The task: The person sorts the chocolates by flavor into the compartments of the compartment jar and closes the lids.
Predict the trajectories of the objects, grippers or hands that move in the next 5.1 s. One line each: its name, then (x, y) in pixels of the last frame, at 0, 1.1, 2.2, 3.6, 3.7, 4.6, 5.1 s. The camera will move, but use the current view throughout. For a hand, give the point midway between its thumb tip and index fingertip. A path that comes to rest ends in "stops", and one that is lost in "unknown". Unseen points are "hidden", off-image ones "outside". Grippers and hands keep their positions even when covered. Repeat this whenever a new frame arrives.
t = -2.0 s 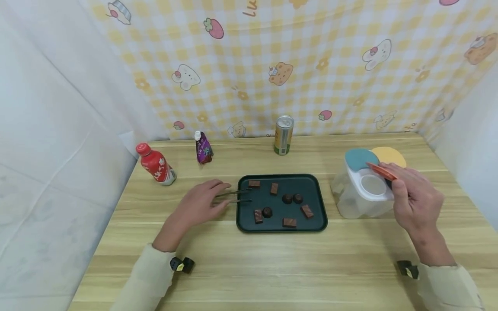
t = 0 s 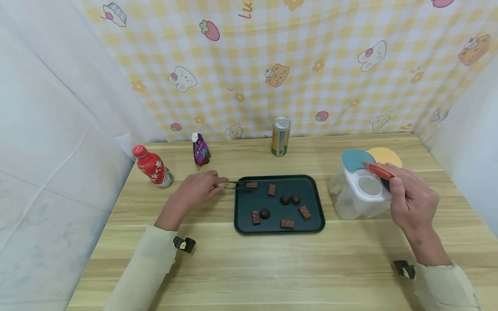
metal tongs: (223, 185) (225, 184) (323, 181) (320, 181) (313, 183) (242, 189) (244, 189)
rectangular chocolate: (252, 185) (252, 185) (354, 178) hidden hidden hidden hidden
left hand: (223, 187) (223, 187) (314, 182) (312, 183) (306, 185) (242, 191) (243, 190)

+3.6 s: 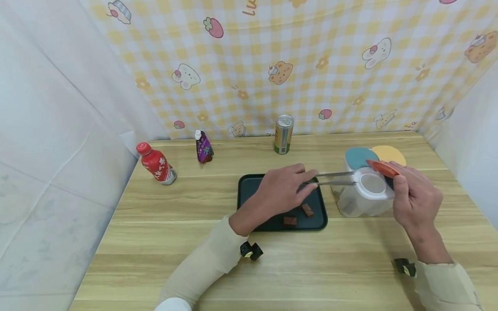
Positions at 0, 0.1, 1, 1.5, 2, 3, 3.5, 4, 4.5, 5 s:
metal tongs: (324, 179) (316, 180) (245, 187) (247, 186) (248, 187) (250, 190) (240, 188) stops
rectangular chocolate: (274, 187) (274, 187) (274, 187) (274, 187) (275, 186) (273, 186) (266, 187) (264, 185) (265, 183) (269, 184)
left hand: (315, 181) (309, 183) (245, 189) (246, 188) (247, 188) (250, 192) (242, 190) (238, 195) stops

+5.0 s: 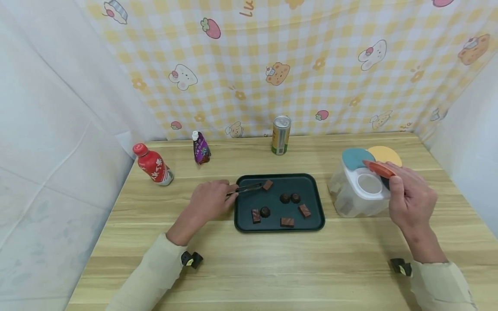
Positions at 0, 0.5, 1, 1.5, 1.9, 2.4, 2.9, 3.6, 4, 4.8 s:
metal tongs: (237, 191) (241, 192) (243, 191) (243, 190) (244, 188) (271, 180) (312, 178) (329, 179) (328, 180) (286, 178)
rectangular chocolate: (267, 185) (269, 185) (270, 184) (271, 185) (272, 183) (302, 177) (345, 176) (364, 179) hidden hidden
left hand: (234, 193) (240, 194) (241, 193) (241, 192) (241, 191) (266, 185) (303, 181) (320, 181) (320, 182) (282, 182)

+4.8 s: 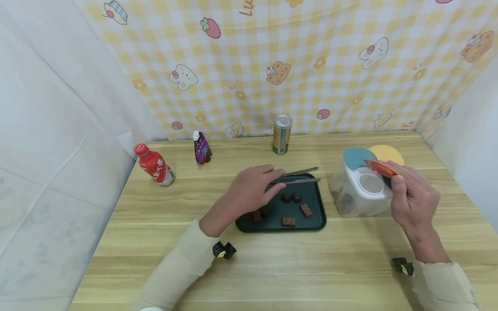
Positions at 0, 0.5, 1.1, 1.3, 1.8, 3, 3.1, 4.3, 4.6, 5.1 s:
metal tongs: (287, 178) (246, 189) (227, 208) (228, 209) (232, 206) (229, 205) (229, 205) (230, 202) (231, 197) (260, 189)
rectangular chocolate: (258, 215) (258, 215) (258, 215) (258, 215) (258, 215) (256, 211) (256, 211) (254, 207) (256, 201) (288, 191)
left hand: (283, 182) (243, 192) (225, 209) (226, 213) (230, 206) (227, 206) (227, 205) (225, 204) (227, 200) (255, 192)

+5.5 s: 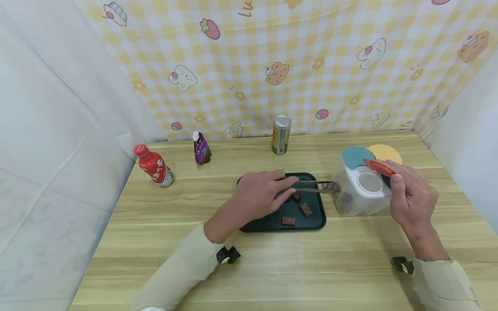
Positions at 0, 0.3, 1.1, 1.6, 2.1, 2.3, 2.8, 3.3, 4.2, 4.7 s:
metal tongs: (300, 186) (325, 179) (332, 178) (327, 178) (294, 191) (283, 195) (262, 208) (259, 216) (261, 217) (263, 217)
rectangular chocolate: (331, 187) (356, 180) hidden hidden hidden hidden hidden hidden hidden hidden
left hand: (294, 187) (316, 181) (326, 180) (321, 180) (291, 191) (282, 196) (262, 210) (258, 218) stops

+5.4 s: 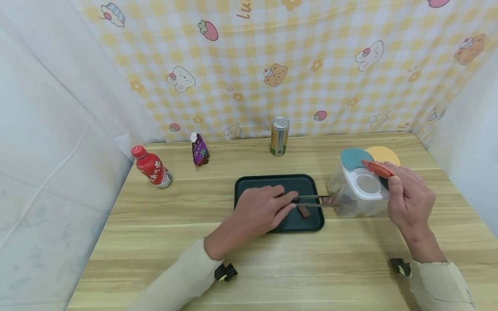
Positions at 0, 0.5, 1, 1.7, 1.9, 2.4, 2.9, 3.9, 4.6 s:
metal tongs: (300, 200) (329, 182) (329, 180) (329, 182) (320, 181) (291, 196) (281, 200) stops
rectangular chocolate: (330, 201) (361, 180) (363, 181) hidden hidden hidden hidden hidden hidden
left hand: (294, 201) (320, 184) (324, 183) (322, 183) (313, 183) (287, 196) (279, 200) (280, 202) (275, 201)

